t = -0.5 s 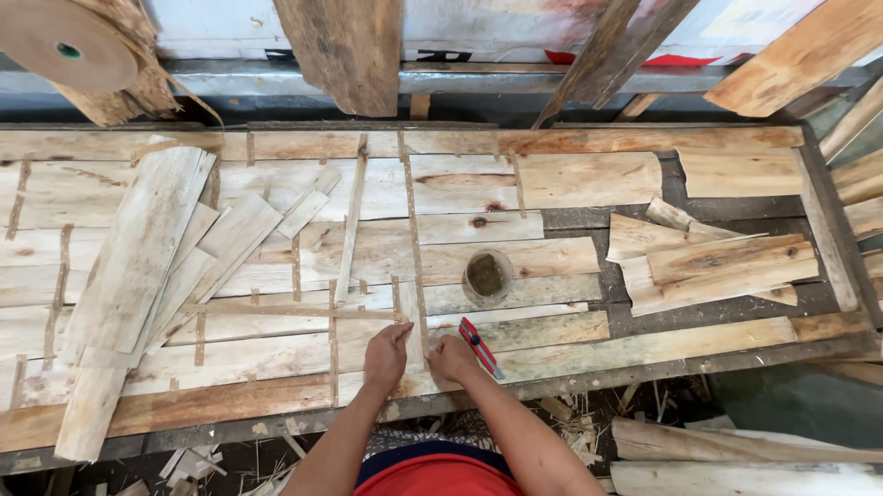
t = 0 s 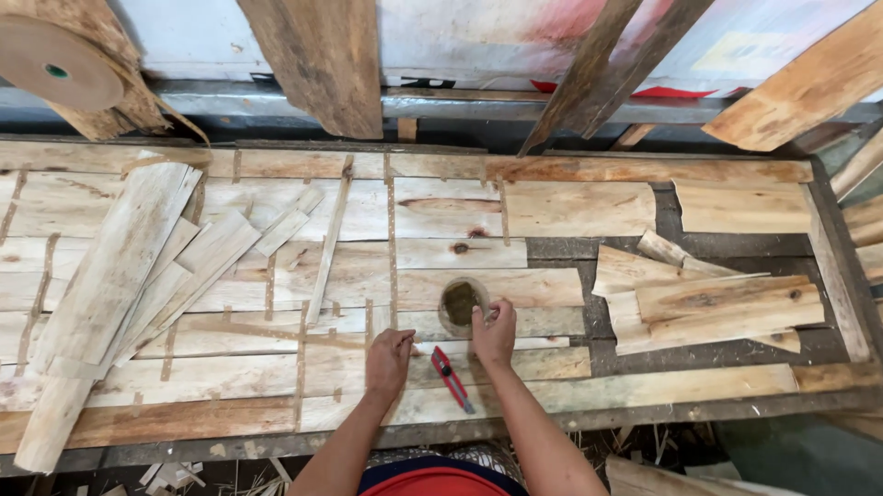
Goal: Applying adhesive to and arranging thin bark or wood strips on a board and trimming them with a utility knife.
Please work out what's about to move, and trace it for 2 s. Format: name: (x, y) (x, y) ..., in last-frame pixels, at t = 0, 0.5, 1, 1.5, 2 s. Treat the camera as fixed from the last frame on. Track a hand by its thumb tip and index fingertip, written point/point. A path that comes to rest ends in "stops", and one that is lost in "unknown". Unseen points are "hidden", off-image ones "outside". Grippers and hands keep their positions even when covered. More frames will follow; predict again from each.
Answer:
small round plastic cup with sponge: (462, 304) (489, 302) (522, 293) stops
strip of brown paper tape: (292, 335) (330, 358) (367, 377) (373, 366) (383, 355)
left hand: (409, 338)/(412, 331) (448, 326)/(450, 321) (471, 322)/(471, 317) stops
right hand: (475, 307)/(489, 305) (505, 304)/(515, 287) (489, 307)/(489, 297) (490, 307)/(488, 301) (476, 320)/(475, 316)

